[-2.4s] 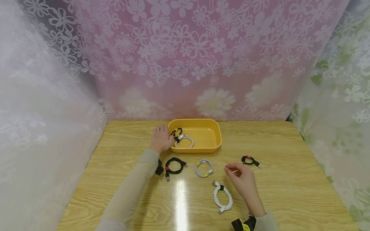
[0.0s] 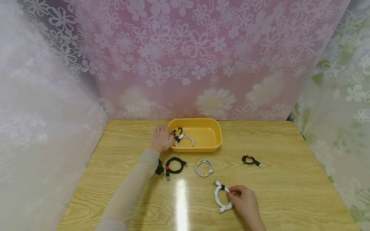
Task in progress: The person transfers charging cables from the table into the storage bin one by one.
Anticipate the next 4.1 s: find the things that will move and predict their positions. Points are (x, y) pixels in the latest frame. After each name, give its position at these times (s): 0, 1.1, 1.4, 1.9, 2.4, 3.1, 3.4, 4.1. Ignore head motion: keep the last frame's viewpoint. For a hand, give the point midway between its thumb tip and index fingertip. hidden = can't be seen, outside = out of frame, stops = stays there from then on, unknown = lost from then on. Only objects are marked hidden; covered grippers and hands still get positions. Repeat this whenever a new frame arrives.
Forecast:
white coiled cable with black tie: (223, 197) (219, 191) (217, 185) (215, 176) (212, 165) (207, 151) (205, 146) (202, 137)
right hand: (231, 191) (227, 184) (226, 180) (224, 171) (220, 160) (215, 147) (213, 142) (210, 134)

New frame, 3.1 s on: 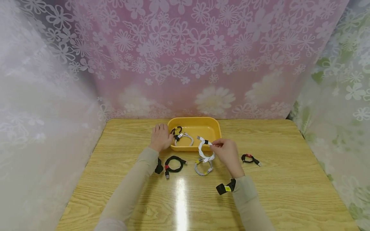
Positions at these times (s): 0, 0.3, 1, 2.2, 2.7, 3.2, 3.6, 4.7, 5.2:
white coiled cable with black tie: (206, 150) (204, 145) (202, 136) (200, 139) stops
right hand: (215, 145) (213, 141) (210, 133) (207, 136) (209, 138) (209, 140) (209, 140) (209, 135) (212, 142)

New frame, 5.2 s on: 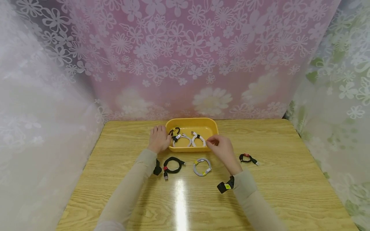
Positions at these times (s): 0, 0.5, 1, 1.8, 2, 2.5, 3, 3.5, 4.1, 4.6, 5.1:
gray coiled cable with yellow ties: (202, 167) (202, 167) (202, 167) (202, 167) (202, 167) (202, 167) (202, 166) (201, 164) (199, 156) (197, 149) (195, 141)
right hand: (210, 142) (214, 153) (212, 160) (212, 161) (212, 161) (212, 161) (211, 160) (211, 158) (208, 150) (206, 143) (204, 135)

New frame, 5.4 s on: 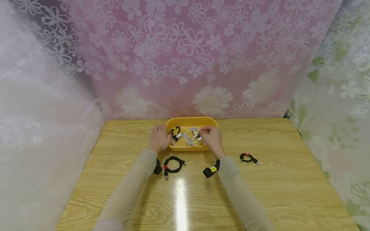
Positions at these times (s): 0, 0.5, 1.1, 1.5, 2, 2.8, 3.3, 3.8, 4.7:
right hand: (203, 131) (202, 128) (200, 127) (200, 128) (199, 128) (197, 129) (199, 127) (197, 128) (192, 143)

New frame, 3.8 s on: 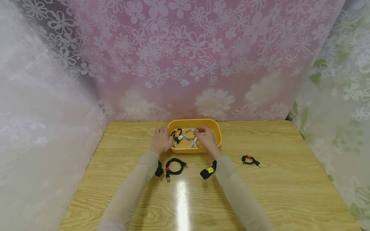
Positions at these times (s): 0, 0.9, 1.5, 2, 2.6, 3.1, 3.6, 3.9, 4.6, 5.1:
large black coiled cable with red tie: (175, 167) (175, 167) (175, 167) (175, 167) (175, 167) (177, 168) (179, 169) (180, 169) (183, 169) (185, 167)
right hand: (199, 130) (194, 145) (187, 159) (184, 161) (185, 163) (187, 164) (189, 165) (190, 164) (193, 163) (195, 161)

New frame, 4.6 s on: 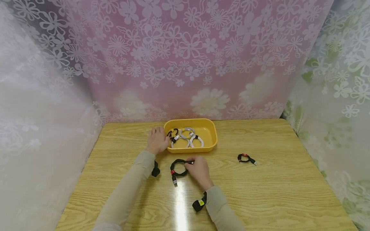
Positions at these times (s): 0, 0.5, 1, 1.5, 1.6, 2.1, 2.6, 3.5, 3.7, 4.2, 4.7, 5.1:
large black coiled cable with red tie: (180, 168) (181, 166) (186, 160) (192, 151) (194, 150) (201, 138) (202, 134) stops
right hand: (189, 163) (192, 161) (197, 154) (202, 146) (204, 145) (211, 134) (212, 130) (209, 128) (208, 129) stops

